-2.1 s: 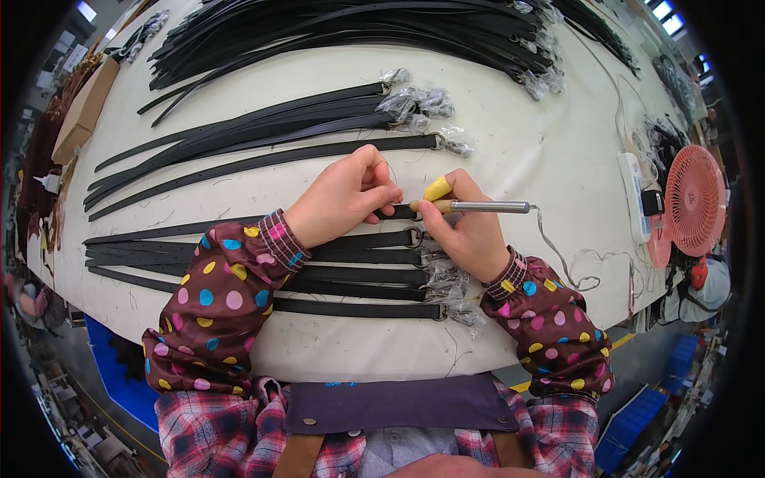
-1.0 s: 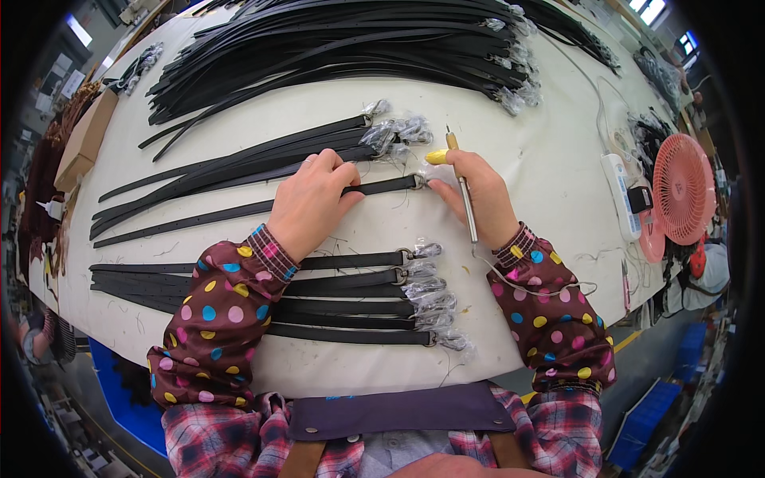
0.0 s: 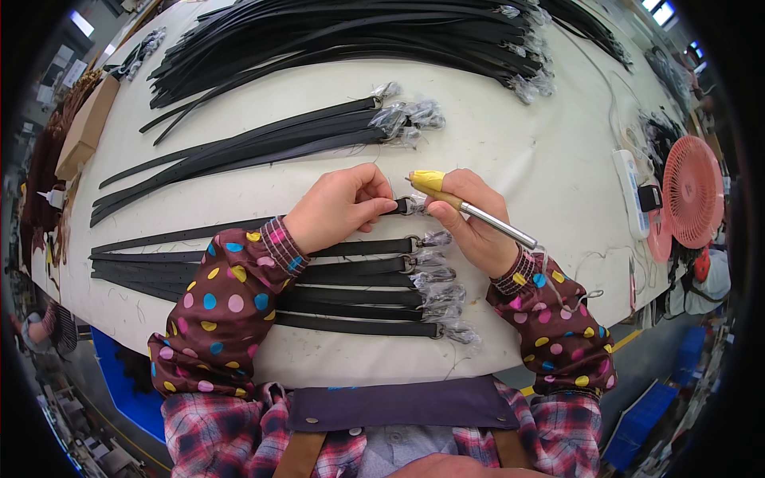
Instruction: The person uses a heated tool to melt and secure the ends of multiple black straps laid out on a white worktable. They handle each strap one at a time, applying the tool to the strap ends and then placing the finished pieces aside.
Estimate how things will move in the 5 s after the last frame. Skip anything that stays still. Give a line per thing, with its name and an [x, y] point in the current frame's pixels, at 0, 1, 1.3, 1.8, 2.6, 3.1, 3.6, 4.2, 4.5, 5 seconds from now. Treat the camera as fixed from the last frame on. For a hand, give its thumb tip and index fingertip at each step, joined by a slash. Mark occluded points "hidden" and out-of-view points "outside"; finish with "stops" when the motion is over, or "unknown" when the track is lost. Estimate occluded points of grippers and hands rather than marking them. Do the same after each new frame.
heated pen tool with metal barrel: [471, 210] [459, 200] [459, 199] [458, 195] [467, 195] [484, 200] [474, 203] [463, 209] [462, 208] [462, 202]
left hand: [391, 206]/[383, 203] [389, 196]/[380, 195] [389, 195]/[380, 195] [387, 185]/[377, 185] [379, 202]/[368, 185] [387, 226]/[384, 204] [393, 203]/[383, 202] [393, 200]/[383, 200] [393, 200]/[383, 199] [388, 190]/[379, 193]
right hand: [424, 204]/[427, 188] [409, 205]/[425, 198] [409, 205]/[425, 198] [410, 200]/[425, 192] [414, 196]/[432, 188] [431, 198]/[444, 191] [420, 210]/[434, 202] [416, 212]/[429, 203] stops

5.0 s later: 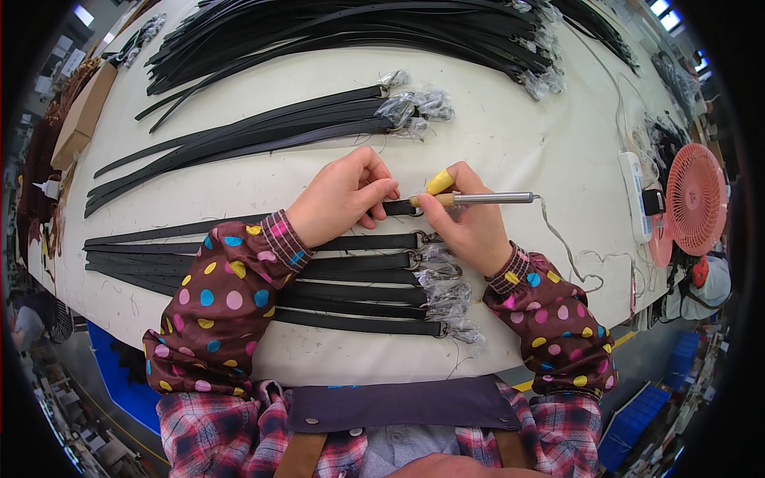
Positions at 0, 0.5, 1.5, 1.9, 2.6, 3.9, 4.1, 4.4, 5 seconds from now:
heated pen tool with metal barrel: [470, 198] [469, 199] [467, 226] [479, 198] [454, 210] [471, 197] [469, 199] stops
black strap with metal clasp: [245, 221] [245, 220] [189, 241] [352, 238] stops
black strap with metal clasp: hidden hidden hidden [248, 159] [250, 223] stops
left hand: [394, 182]/[384, 185] [392, 180]/[384, 183] [388, 232]/[386, 217] [351, 159]/[344, 142] [375, 217]/[362, 199] [394, 193]/[383, 194] stops
right hand: [421, 200]/[435, 192] [417, 200]/[433, 193] [433, 201]/[422, 188] [445, 183]/[451, 160] [440, 202]/[431, 184] [417, 204]/[432, 196] [414, 205]/[430, 196] stops

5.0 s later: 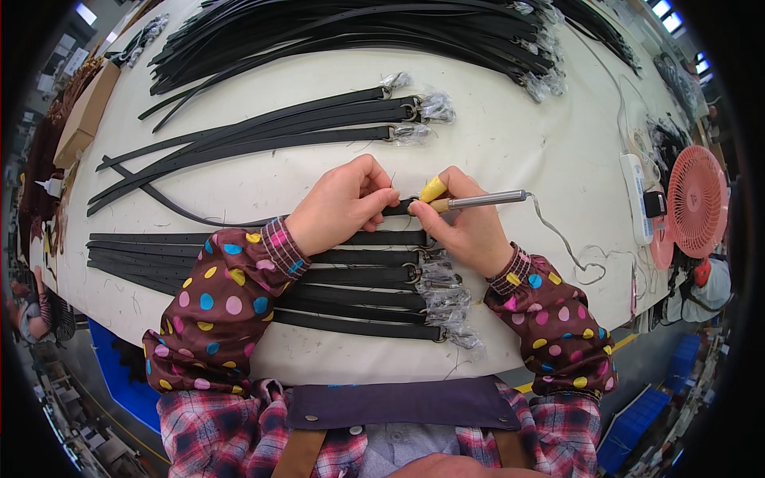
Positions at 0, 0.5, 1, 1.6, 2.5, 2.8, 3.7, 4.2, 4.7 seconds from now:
heated pen tool with metal barrel: [466, 202] [466, 196] [466, 205] [466, 215] [469, 218] [485, 209] [471, 205] stops
black strap with metal clasp: [249, 225] [250, 225] [249, 225] [249, 226] [250, 235] [251, 234] [227, 233] [213, 232] [213, 230]
left hand: [394, 194]/[384, 194] [389, 186]/[380, 186] [390, 185]/[381, 188] [386, 217]/[378, 196] [395, 225]/[397, 202] [396, 223]/[396, 205] unknown

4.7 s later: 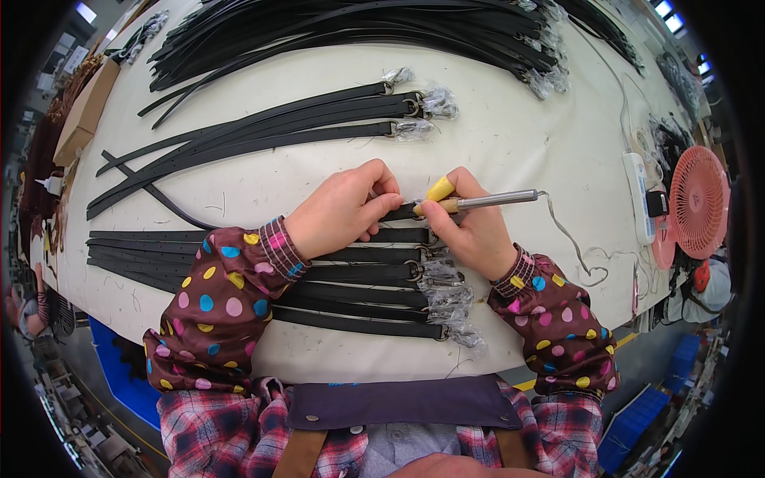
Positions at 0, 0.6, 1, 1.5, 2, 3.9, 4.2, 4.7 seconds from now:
heated pen tool with metal barrel: [476, 202] [472, 199] [472, 199] [463, 223] [461, 227] [491, 221] [465, 219] [470, 217]
black strap with metal clasp: [213, 227] [212, 228] [212, 228] [245, 231] [265, 232] [352, 245] stops
black strap with metal clasp: [245, 146] [245, 146] [245, 146] [245, 146] [245, 146] [235, 157] [240, 201] [259, 207]
right hand: [420, 207]/[436, 201] [419, 201]/[434, 196] [420, 201]/[433, 196] [435, 208]/[435, 194] [432, 211]/[436, 202] [460, 196]/[462, 183] [438, 207]/[440, 184] [452, 207]/[451, 192]

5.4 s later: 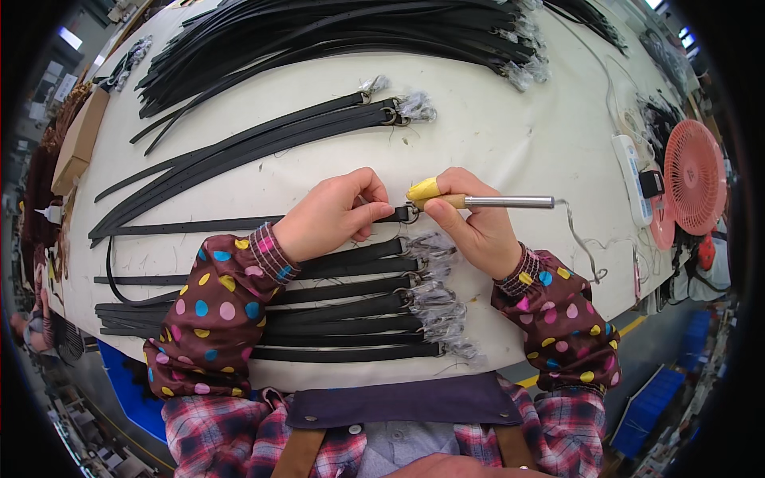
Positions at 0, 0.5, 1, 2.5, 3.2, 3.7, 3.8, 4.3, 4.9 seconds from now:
heated pen tool with metal barrel: [480, 201] [484, 193] [476, 200] [459, 211] [460, 201] [460, 200] [459, 200] [457, 228] [457, 233]
left hand: [390, 210]/[379, 210] [392, 224]/[392, 202] [390, 211]/[383, 209] [390, 204]/[382, 203] [389, 195]/[380, 197] [389, 194]/[380, 196] [387, 192]/[378, 196] [386, 226]/[374, 210] [379, 226]/[370, 195]
right hand: [423, 209]/[421, 190] [426, 198]/[437, 192] [420, 208]/[432, 197] [408, 217]/[424, 204] [409, 207]/[427, 199] unknown

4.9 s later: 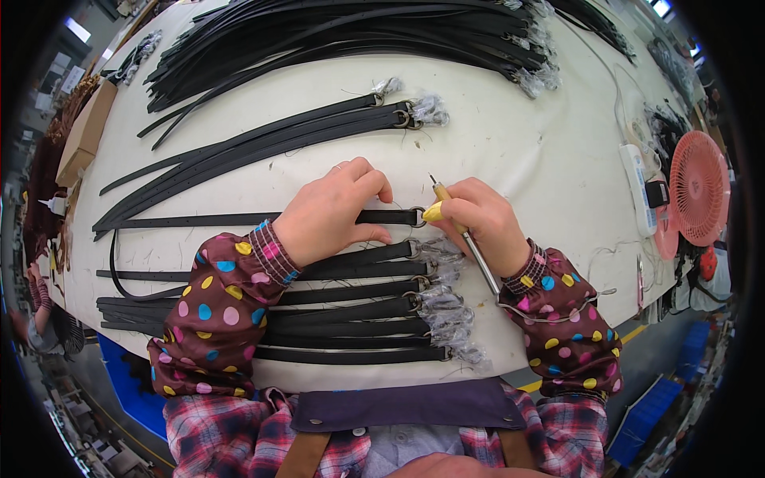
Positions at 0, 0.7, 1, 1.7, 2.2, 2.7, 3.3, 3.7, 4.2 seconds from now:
heated pen tool with metal barrel: [467, 238] [470, 225] [470, 223] [480, 204] stops
black strap with metal clasp: [253, 219] [186, 271] stops
left hand: [389, 229]/[382, 197] [387, 221]/[396, 205] [399, 234]/[407, 214] [400, 209]/[394, 209] [401, 208]/[395, 208] unknown
right hand: [438, 224]/[439, 214] [439, 206]/[445, 197] [443, 203]/[443, 192] [422, 216]/[438, 205] [420, 220]/[437, 209] [421, 218]/[435, 207] stops

